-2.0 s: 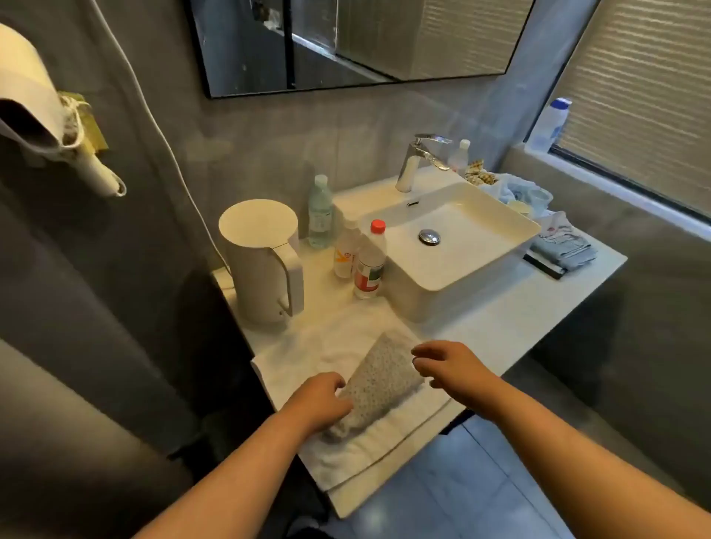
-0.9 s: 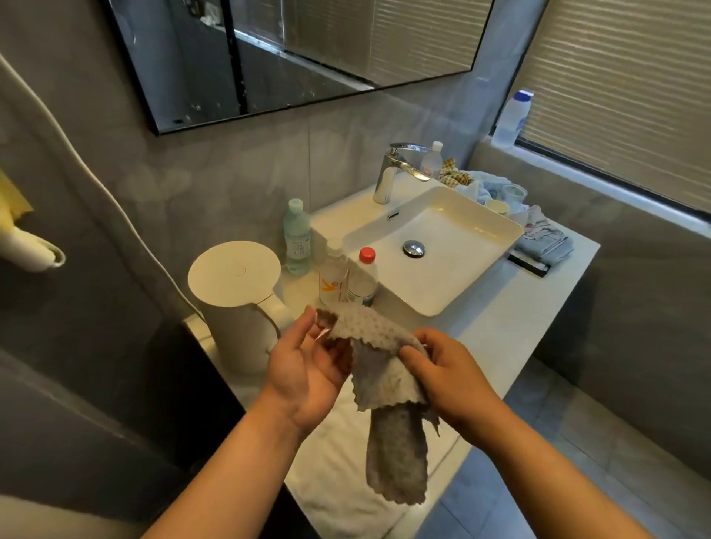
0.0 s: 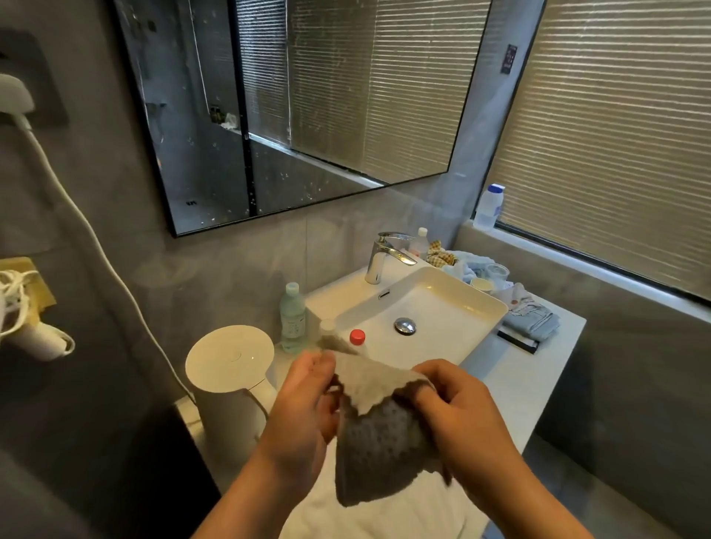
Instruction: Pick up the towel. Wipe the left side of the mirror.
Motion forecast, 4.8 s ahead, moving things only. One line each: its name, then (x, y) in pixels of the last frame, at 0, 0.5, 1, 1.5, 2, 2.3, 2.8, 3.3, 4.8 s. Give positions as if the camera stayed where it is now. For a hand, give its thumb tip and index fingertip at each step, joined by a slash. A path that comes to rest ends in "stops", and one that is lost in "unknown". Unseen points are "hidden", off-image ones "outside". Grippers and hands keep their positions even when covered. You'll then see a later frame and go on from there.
small gray spotted towel: (380, 422) (379, 421) (390, 436) (374, 449) (371, 428) (348, 413) (316, 405) (332, 412) (87, 149)
left hand: (337, 354)/(352, 357) (349, 400)/(341, 353) (365, 427)/(357, 375) (352, 434)/(350, 395) (343, 419)/(353, 381) (322, 375)/(318, 384) (300, 368)/(291, 356) (331, 391)/(303, 360) (48, 157)/(80, 150)
right hand: (404, 376)/(393, 382) (405, 391)/(373, 393) (410, 395)/(400, 396) (407, 406)/(392, 384) (400, 409)/(381, 389) (379, 385)/(380, 397) (336, 350)/(343, 358) (338, 378)/(320, 368) (60, 132)/(69, 105)

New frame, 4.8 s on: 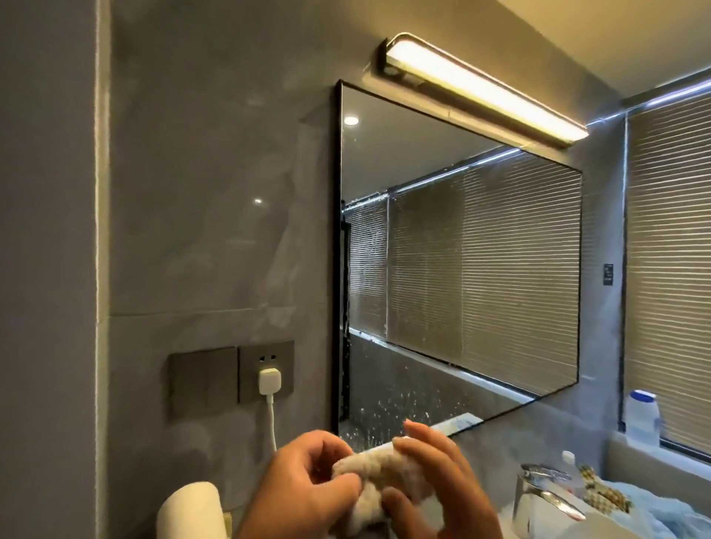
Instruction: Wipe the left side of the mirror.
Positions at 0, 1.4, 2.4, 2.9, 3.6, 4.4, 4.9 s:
small gray spotted towel: (378, 480) (408, 178) (361, 148) (358, 118) (354, 129) (404, 120) (364, 130)
left hand: (358, 493)/(357, 467) (332, 177)/(324, 147) (343, 182)/(338, 108) stops
right hand: (374, 477)/(382, 455) (397, 178)/(415, 154) (360, 148)/(357, 127) (353, 110)/(351, 95) (349, 128)/(347, 108) (402, 119)/(402, 112) (364, 129)/(362, 111)

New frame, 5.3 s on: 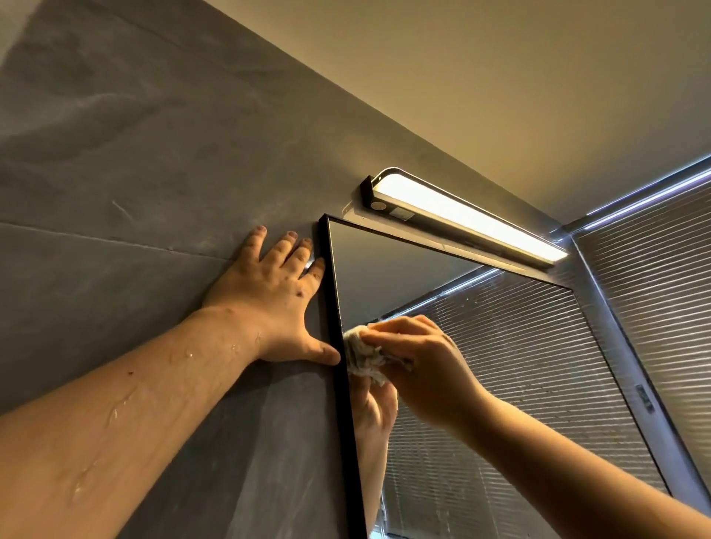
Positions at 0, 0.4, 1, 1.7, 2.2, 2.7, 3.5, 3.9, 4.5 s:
small gray spotted towel: (368, 355) (352, 306) (355, 324) (349, 279) (390, 250) (350, 254) (362, 272) (398, 280) (374, 339)
left hand: (345, 351)/(324, 252) (345, 349)/(326, 250) (347, 349)/(327, 251) (346, 348)/(327, 248) (346, 348)/(327, 249) (347, 348)/(328, 247) (348, 348)/(326, 249) (348, 347)/(326, 249) (353, 385)/(331, 275)
right hand: (369, 355)/(358, 332) (352, 307)/(345, 283) (353, 326)/(346, 300) (346, 281)/(343, 255) (391, 249)/(387, 243) (351, 254)/(341, 235) (362, 271)/(358, 252) (402, 279)/(397, 265) (371, 336)/(368, 324)

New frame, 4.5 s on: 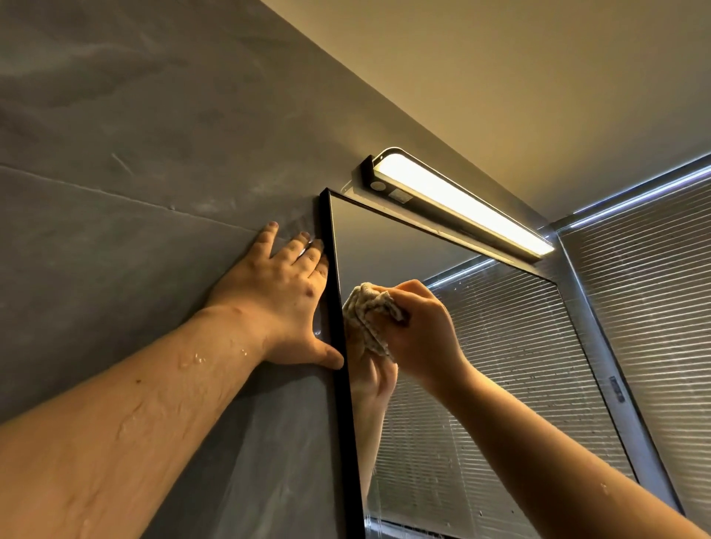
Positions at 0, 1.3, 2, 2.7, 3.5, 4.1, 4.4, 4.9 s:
small gray spotted towel: (371, 313) (369, 354) (363, 336) (367, 361) (364, 363) (360, 365) (357, 347) (366, 403)
left hand: (351, 355)/(331, 249) (353, 359)/(331, 250) (353, 361)/(331, 252) (355, 382)/(334, 272) (355, 387)/(332, 275) (355, 386)/(333, 276) (354, 385)/(333, 275) (352, 429)/(332, 304)
right hand: (369, 310)/(366, 299) (368, 353)/(358, 327) (359, 336)/(351, 310) (368, 357)/(351, 337) (363, 349)/(357, 332) (356, 348)/(350, 331) (357, 331)/(348, 311) (378, 398)/(363, 361)

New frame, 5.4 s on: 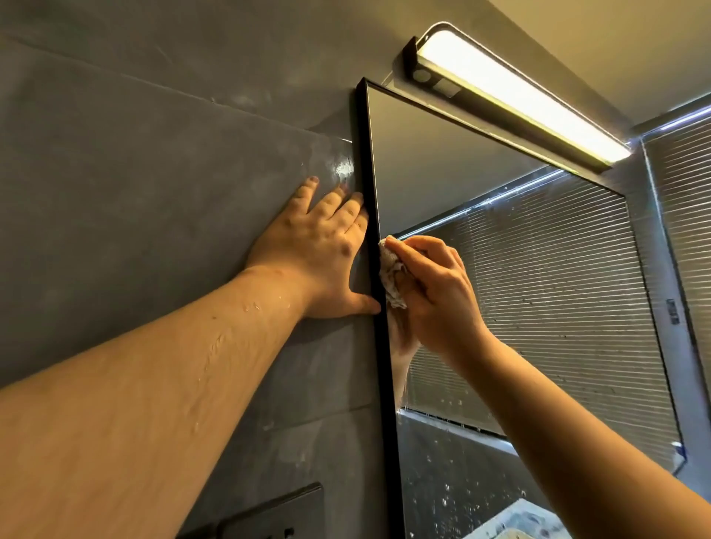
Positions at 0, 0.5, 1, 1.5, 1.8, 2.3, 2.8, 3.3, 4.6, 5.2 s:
small gray spotted towel: (391, 272) (398, 329) (392, 296) (396, 327) (399, 348) (400, 348) (410, 405) (407, 392) (414, 477) (413, 390)
left hand: (388, 300)/(369, 198) (390, 299)/(368, 198) (387, 300)/(368, 202) (387, 303)/(364, 206) (383, 304)/(363, 206) (384, 304)/(361, 206) (383, 304)/(360, 210) (386, 303)/(357, 209) (394, 360)/(365, 245) (394, 360)/(364, 245)
right hand: (399, 266)/(389, 238) (402, 325)/(394, 295) (394, 290)/(390, 264) (401, 323)/(392, 293) (403, 348)/(396, 313) (405, 347)/(399, 313) (402, 407)/(412, 365) (401, 389)/(405, 355) (410, 484)/(411, 434) (414, 398)/(414, 357)

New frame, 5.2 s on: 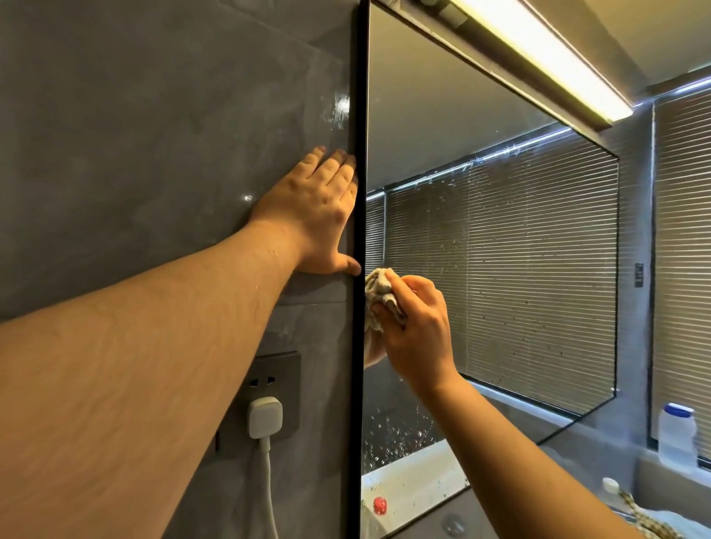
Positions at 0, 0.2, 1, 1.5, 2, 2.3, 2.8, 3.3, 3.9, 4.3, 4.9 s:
small gray spotted towel: (382, 296) (379, 332) (371, 368) (372, 370) (377, 407) (379, 442) (386, 433) (365, 472) (366, 481) (367, 469) (370, 511)
left hand: (367, 265)/(352, 165) (366, 265)/(352, 166) (363, 331)/(355, 249) (358, 370)/(350, 298) (348, 381)/(340, 313) (372, 410)/(351, 318) (366, 403)/(352, 318) stops
right hand: (382, 301)/(387, 270) (380, 338)/(383, 306) (363, 375)/(368, 343) (364, 374)/(370, 348) (365, 418)/(371, 385) (372, 454)/(371, 409) (386, 441)/(386, 403) (354, 483)/(360, 445) (357, 495)/(363, 458) (357, 479)/(362, 447) (362, 513)/(387, 529)

